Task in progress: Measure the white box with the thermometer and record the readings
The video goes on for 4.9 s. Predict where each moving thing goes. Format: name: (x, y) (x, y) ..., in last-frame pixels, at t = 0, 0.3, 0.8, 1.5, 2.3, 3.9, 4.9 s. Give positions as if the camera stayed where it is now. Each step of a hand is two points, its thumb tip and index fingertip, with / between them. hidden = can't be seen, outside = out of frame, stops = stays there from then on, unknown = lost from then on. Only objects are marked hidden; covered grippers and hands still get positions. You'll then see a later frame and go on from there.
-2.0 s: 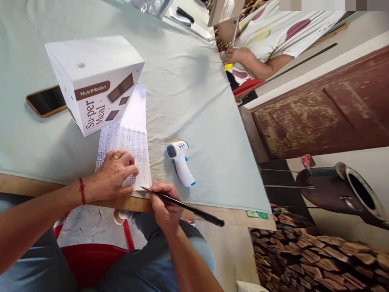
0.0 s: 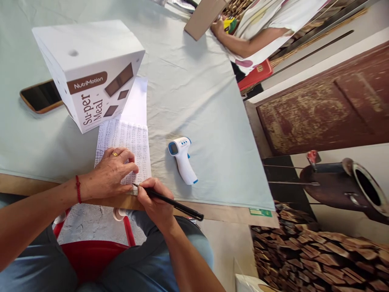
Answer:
white Super Meal box: (91, 75) (91, 75) (91, 75) (91, 75) (91, 75) (81, 75) (109, 109)
white and blue infrared thermometer: (182, 159) (182, 159) (182, 159) (182, 159) (182, 159) (220, 153) (139, 124)
black pen: (168, 202) (170, 201) (170, 201) (172, 200) (174, 201) (157, 161) (157, 161)
left hand: (134, 186)/(134, 177) (133, 186)/(134, 176) (134, 185)/(134, 177) (133, 185)/(134, 177) (133, 185)/(134, 176) (86, 109)/(57, 79) (100, 120)/(89, 101)
right hand: (140, 188)/(140, 193) (141, 187)/(142, 193) (142, 187)/(143, 192) (144, 187)/(144, 192) (146, 187)/(146, 193) (198, 155)/(215, 150) (131, 137)/(122, 135)

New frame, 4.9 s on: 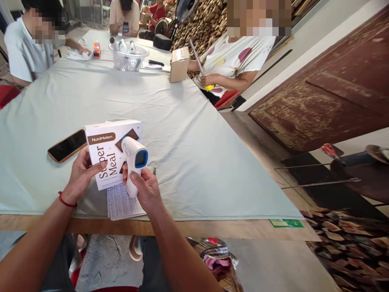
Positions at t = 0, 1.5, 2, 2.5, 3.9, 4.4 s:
white Super Meal box: (113, 152) hidden (90, 134) stops
white and blue infrared thermometer: (134, 162) (164, 166) (177, 165) (186, 180) stops
black pen: (154, 171) (154, 171) (154, 171) (154, 171) (171, 225) (170, 225)
right hand: (130, 172)/(124, 170) (155, 171)/(158, 170) (170, 174)/(177, 167) (164, 179)/(156, 173) (154, 212)/(154, 217) (152, 214)/(154, 220)

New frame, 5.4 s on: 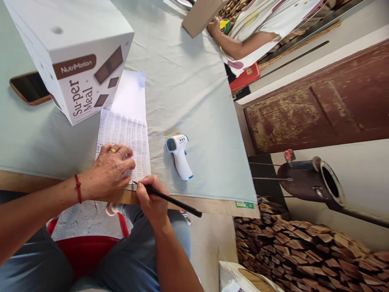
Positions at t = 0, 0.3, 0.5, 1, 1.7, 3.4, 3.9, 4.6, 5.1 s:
white Super Meal box: (75, 58) (75, 58) (75, 58) (75, 58) (75, 58) (67, 64) (98, 89) (88, 75) (98, 91)
white and blue infrared thermometer: (179, 156) (179, 156) (179, 156) (179, 156) (179, 156) (172, 148) (132, 147) (127, 146) (143, 150)
black pen: (167, 199) (167, 199) (169, 199) (170, 198) (171, 199) (152, 138) stops
left hand: (129, 173)/(130, 173) (130, 172)/(129, 172) (130, 172)/(129, 173) (130, 172)/(129, 172) (130, 172)/(129, 172) (72, 96)/(38, 64) (88, 101)/(71, 83) (71, 90)/(50, 67) (92, 104)/(69, 81)
right hand: (141, 184)/(142, 190) (142, 184)/(143, 190) (143, 184)/(143, 190) (143, 184)/(144, 191) (144, 183)/(144, 190) (168, 151)/(173, 148) (128, 157)/(121, 163) (120, 164)/(114, 159) (137, 157)/(133, 157)

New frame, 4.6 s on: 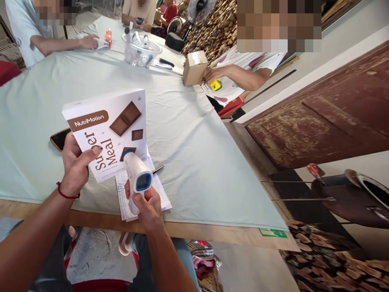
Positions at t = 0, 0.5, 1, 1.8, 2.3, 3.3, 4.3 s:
white Super Meal box: (108, 133) (113, 139) (106, 133) (94, 123) stops
white and blue infrared thermometer: (137, 178) (151, 181) (179, 178) (192, 185) stops
black pen: (156, 170) (156, 170) (156, 170) (144, 174) (205, 218) (188, 222) (189, 222)
left hand: (100, 147)/(87, 133) (111, 150)/(95, 136) unknown
right hand: (133, 194)/(127, 190) (146, 188)/(143, 187) (172, 184)/(170, 179) (160, 177)/(154, 172) (173, 203)/(172, 204) (159, 208)/(163, 215) (162, 209)/(164, 215)

